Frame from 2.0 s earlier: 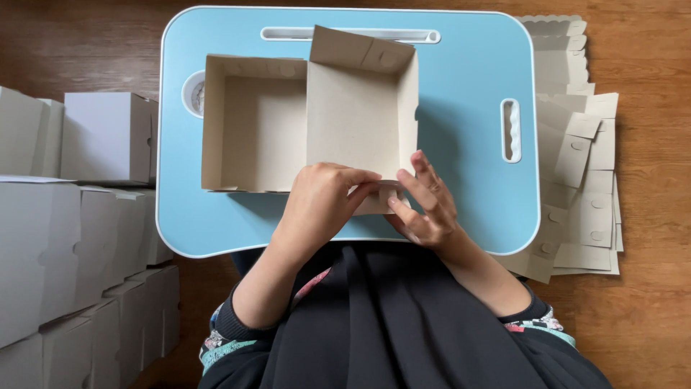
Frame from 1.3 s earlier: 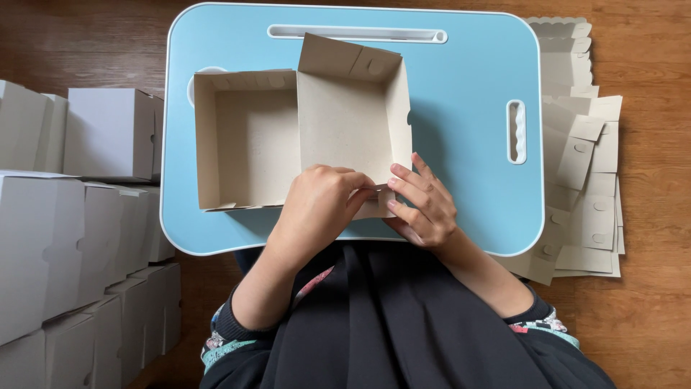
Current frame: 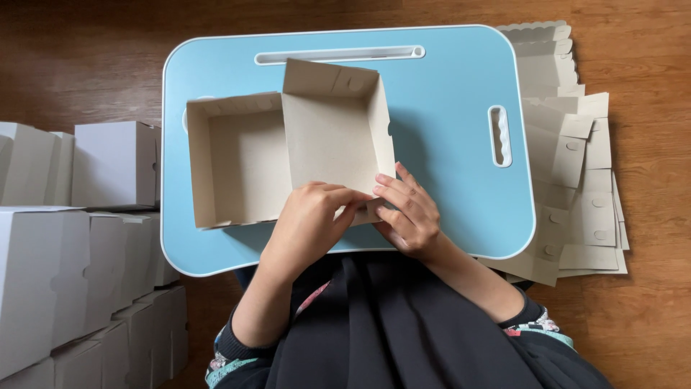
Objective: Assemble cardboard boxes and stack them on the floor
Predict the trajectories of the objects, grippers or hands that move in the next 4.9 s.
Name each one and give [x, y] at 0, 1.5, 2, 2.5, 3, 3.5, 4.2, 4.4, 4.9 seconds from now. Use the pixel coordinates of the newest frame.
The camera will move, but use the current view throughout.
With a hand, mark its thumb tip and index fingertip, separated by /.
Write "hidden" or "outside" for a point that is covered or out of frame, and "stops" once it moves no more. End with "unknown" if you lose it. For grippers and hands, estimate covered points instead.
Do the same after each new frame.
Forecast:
white cardboard box with lid: [289, 149] [352, 175] [351, 174] [330, 156] [331, 162] [328, 163] [330, 165] [332, 166] [331, 148]
left hand: [356, 206]/[366, 202] [274, 275]/[257, 186] [301, 222]/[228, 188] [299, 209]/[243, 154] [290, 220]/[242, 165] [277, 188]/[237, 162] [264, 163]/[252, 144] [266, 163]/[252, 146] [266, 176]/[232, 147]
right hand: [369, 205]/[376, 212] [392, 182]/[391, 122] [398, 164]/[417, 131] [382, 169]/[391, 131] [392, 175]/[391, 137] [382, 146]/[385, 129] [371, 125]/[373, 106] [369, 127]/[372, 115] [377, 128]/[388, 92]

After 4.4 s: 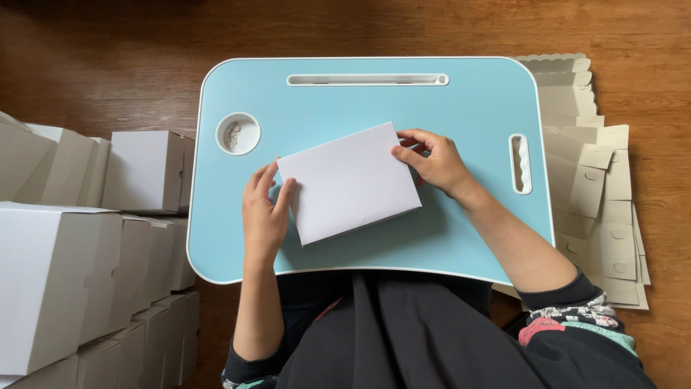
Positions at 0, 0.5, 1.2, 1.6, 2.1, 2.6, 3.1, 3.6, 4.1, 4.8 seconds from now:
white cardboard box with lid: [350, 184] [341, 170] [286, 197] [191, 156] [27, 160] [135, 168] stops
foldable cardboard box blank with two holes: [569, 205] [569, 205] [569, 205] [569, 205] [569, 205] [569, 205] [569, 205] [569, 205] [540, 219] [670, 250]
left hand: [291, 178]/[278, 162] [291, 191]/[260, 162] [320, 263]/[249, 200] [240, 221]/[160, 201] [190, 224]/[155, 208] [199, 219]/[169, 203] [254, 217]/[212, 195] [440, 237]/[456, 191] [537, 256]/[570, 228] [542, 234]/[569, 202]
right hand: [391, 149]/[394, 138] [398, 150]/[411, 116] [357, 168]/[350, 154] [280, 124]/[274, 102] [134, 111]/[134, 116] [135, 120]/[145, 99] [296, 165]/[287, 116] [546, 268]/[559, 249] [586, 251]/[602, 254] outside

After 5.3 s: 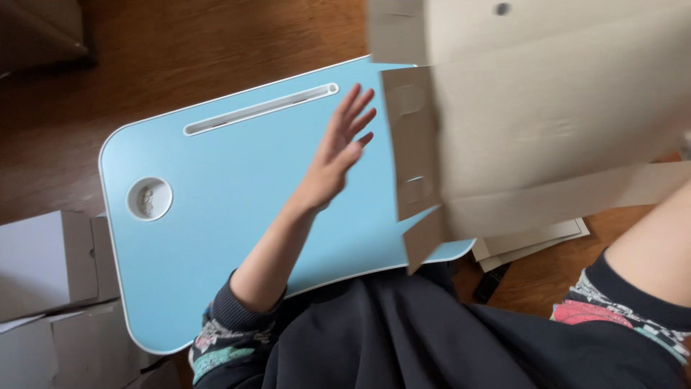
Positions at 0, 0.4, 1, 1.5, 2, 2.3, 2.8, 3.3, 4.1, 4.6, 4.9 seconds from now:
foldable cardboard box blank with two holes: [435, 175] [309, 169] [294, 173] [289, 165] [293, 165] [293, 165] [298, 191] [294, 196] [288, 172] [289, 173] [292, 177]
left hand: [360, 144]/[353, 88] [237, 214]/[189, 168] [304, 312]/[308, 252] [273, 262]/[272, 238] [332, 290]/[315, 239] [328, 294]/[310, 243] [267, 301]/[281, 283] [247, 301]/[258, 281] [275, 221]/[260, 189] [315, 241]/[294, 192] [307, 252]/[268, 193]

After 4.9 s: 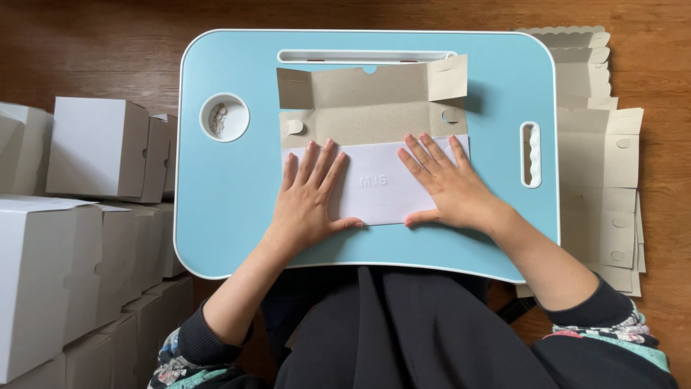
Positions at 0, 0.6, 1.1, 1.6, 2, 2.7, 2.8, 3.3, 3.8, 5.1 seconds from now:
foldable cardboard box blank with two holes: [374, 146] [375, 158] [374, 161] [373, 174] [376, 177] [378, 181] [379, 182] [380, 182] [381, 183] [371, 186]
left hand: [366, 227]/[344, 155] [330, 195]/[337, 102] [328, 192]/[309, 114] [319, 185]/[292, 137] [313, 181]/[282, 150] [375, 209]/[370, 144] [375, 212]/[372, 144] [376, 213]/[322, 131] [381, 220]/[368, 132] [320, 227]/[324, 202]
right hand: [406, 226]/[399, 154] [416, 187]/[407, 94] [423, 165]/[437, 111] [433, 157]/[436, 140] [409, 187]/[410, 131] [402, 226]/[382, 140] [397, 239]/[375, 142] [398, 221]/[414, 129] [387, 224]/[380, 131] [447, 205]/[459, 201]

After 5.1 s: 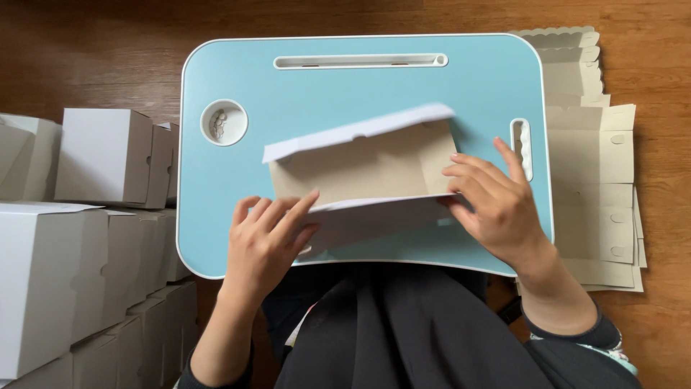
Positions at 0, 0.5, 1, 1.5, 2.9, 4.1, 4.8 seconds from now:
foldable cardboard box blank with two holes: [365, 182] [341, 151] [339, 141] [339, 135] [339, 129] [341, 145] [328, 144]
left hand: [317, 223]/[319, 197] [306, 270]/[319, 217] [340, 249]/[346, 224] [368, 231]/[379, 221] [412, 183]/[417, 187] [412, 199]/[429, 194] [385, 224]/[388, 235]
right hand: [440, 200]/[451, 195] [439, 208]/[431, 185] [440, 197]/[429, 181] [412, 227]/[409, 224] [416, 221]/[413, 217] [427, 210]/[424, 211] [479, 182]/[468, 175]

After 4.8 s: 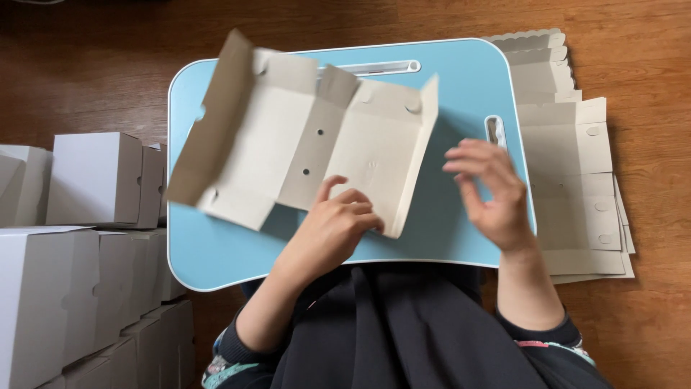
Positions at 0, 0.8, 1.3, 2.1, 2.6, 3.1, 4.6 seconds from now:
foldable cardboard box blank with two holes: [309, 149] [349, 122] [346, 128] [340, 135] [344, 133] [342, 128] [356, 130]
left hand: [370, 222]/[373, 233] [372, 268]/[368, 230] [367, 233]/[365, 233] [331, 213]/[330, 215] [333, 224]/[337, 219] [325, 220]/[328, 212] [331, 221]/[332, 222]
right hand: [456, 174]/[444, 167] [408, 224]/[404, 217] [384, 260]/[387, 226] [354, 245]/[348, 240] [355, 243]/[347, 235] [351, 238]/[347, 232] [349, 238]/[344, 233]

